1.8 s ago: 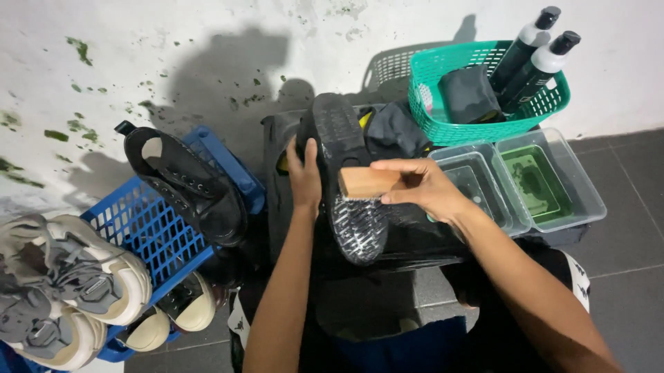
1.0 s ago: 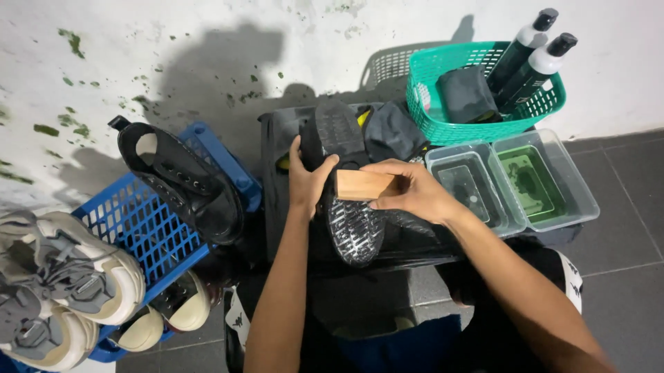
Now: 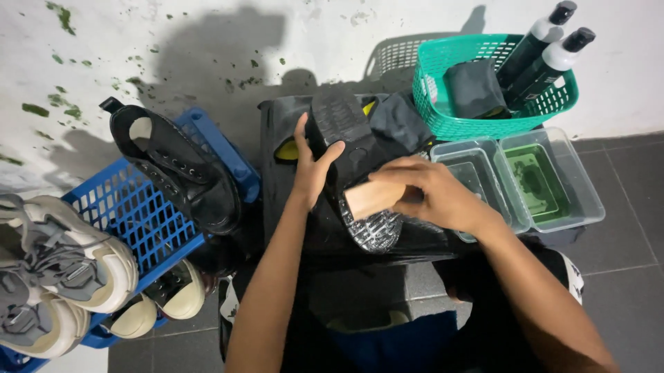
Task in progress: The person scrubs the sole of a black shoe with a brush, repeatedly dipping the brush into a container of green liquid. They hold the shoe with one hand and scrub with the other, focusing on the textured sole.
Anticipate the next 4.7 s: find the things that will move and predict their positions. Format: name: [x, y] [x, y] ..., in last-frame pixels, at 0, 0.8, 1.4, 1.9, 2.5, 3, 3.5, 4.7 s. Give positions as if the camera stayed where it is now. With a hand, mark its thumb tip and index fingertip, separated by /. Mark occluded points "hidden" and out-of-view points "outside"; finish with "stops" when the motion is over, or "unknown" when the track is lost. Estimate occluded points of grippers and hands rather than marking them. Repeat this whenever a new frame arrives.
wooden scrub brush: [377, 197] [372, 205] [373, 215] [372, 201] [374, 227] [370, 206] [371, 207] [388, 212]
right hand: [392, 209]/[370, 177] [384, 215]/[359, 182] [389, 225]/[363, 197] [387, 216]/[366, 189] [388, 231]/[365, 211] [385, 214]/[366, 192] [386, 213]/[368, 195] [403, 219]/[380, 196]

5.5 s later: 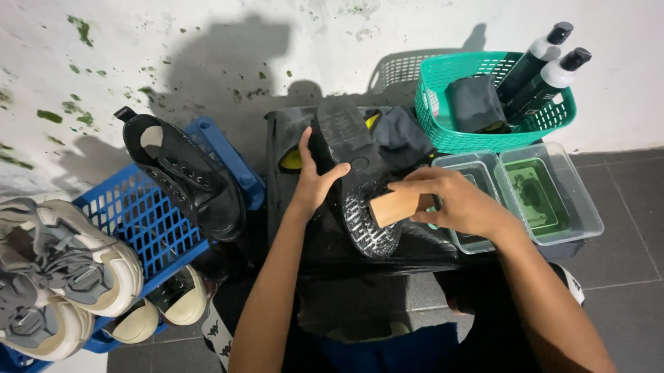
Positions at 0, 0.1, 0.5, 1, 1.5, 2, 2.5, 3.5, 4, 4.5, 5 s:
wooden scrub brush: [400, 205] [400, 189] [394, 186] [392, 187] [387, 205] [386, 221] [389, 212] [396, 189] [394, 194] [398, 192] [401, 212]
left hand: [352, 163]/[308, 126] [354, 162]/[311, 125] [360, 164]/[309, 135] [362, 174]/[325, 159] [354, 169]/[321, 156] [354, 179]/[321, 159] [354, 176]/[321, 158] [341, 170]/[334, 151] [355, 170]/[313, 149] stops
right hand: [409, 218]/[392, 185] [405, 207]/[398, 175] [397, 207]/[395, 174] [395, 205]/[389, 168] [396, 217]/[381, 187] [397, 228]/[375, 204] [399, 221]/[380, 197] [404, 202]/[391, 165] [408, 206]/[392, 177] [412, 205]/[397, 177] [416, 220]/[395, 192]

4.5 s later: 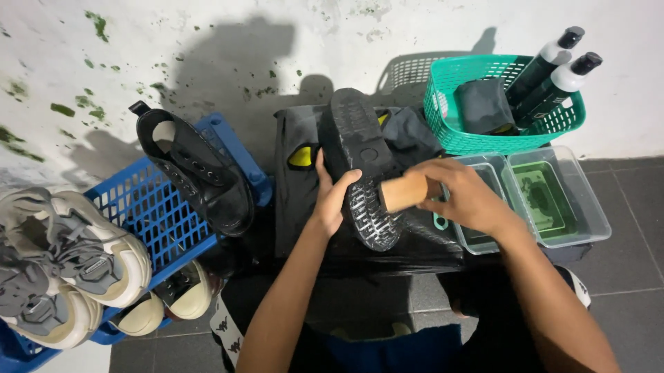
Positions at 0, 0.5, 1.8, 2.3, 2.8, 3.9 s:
wooden scrub brush: [407, 191] [410, 211] [400, 176] [401, 175] [392, 196] [383, 202]
right hand: [420, 204]/[406, 176] [424, 219]/[404, 191] [406, 196]/[406, 167] [408, 194]/[403, 161] [400, 211]/[393, 182] [393, 214]/[390, 205]

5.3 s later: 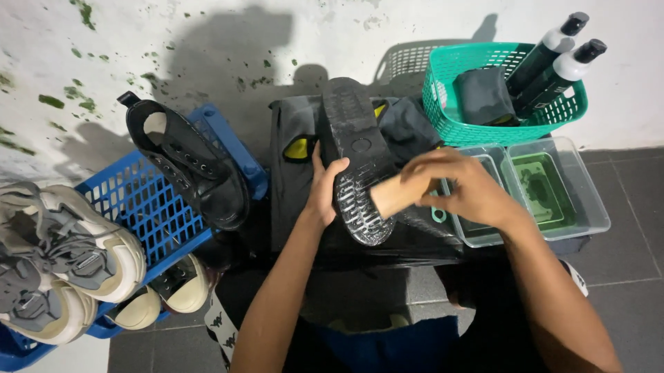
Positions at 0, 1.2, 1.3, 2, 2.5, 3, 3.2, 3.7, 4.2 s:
wooden scrub brush: [400, 193] [404, 201] [406, 187] [399, 208] [376, 233] [378, 222] [382, 238] [397, 218] [397, 188]
right hand: [409, 204]/[402, 183] [418, 210]/[407, 201] [423, 197]/[411, 185] [418, 214]/[413, 212] [393, 237]/[387, 239] [396, 222]/[383, 226] [403, 238]/[387, 241] [417, 221]/[399, 218] [415, 201]/[398, 185]

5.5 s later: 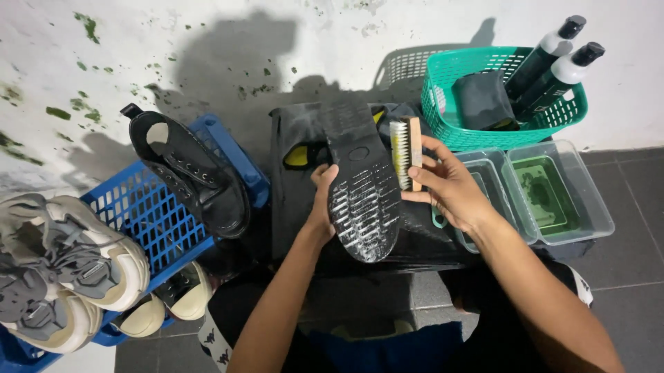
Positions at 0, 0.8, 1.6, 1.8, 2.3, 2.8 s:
wooden scrub brush: [408, 154] [403, 183] [396, 193] [388, 213] [396, 195] [393, 215]
left hand: [332, 169]/[330, 168] [353, 191]/[325, 163] [360, 193]/[331, 154] stops
right hand: [410, 172]/[412, 141] [415, 197]/[398, 165] [413, 196]/[401, 179] [404, 210]/[388, 202] [412, 200]/[407, 197] [410, 217]/[406, 216]

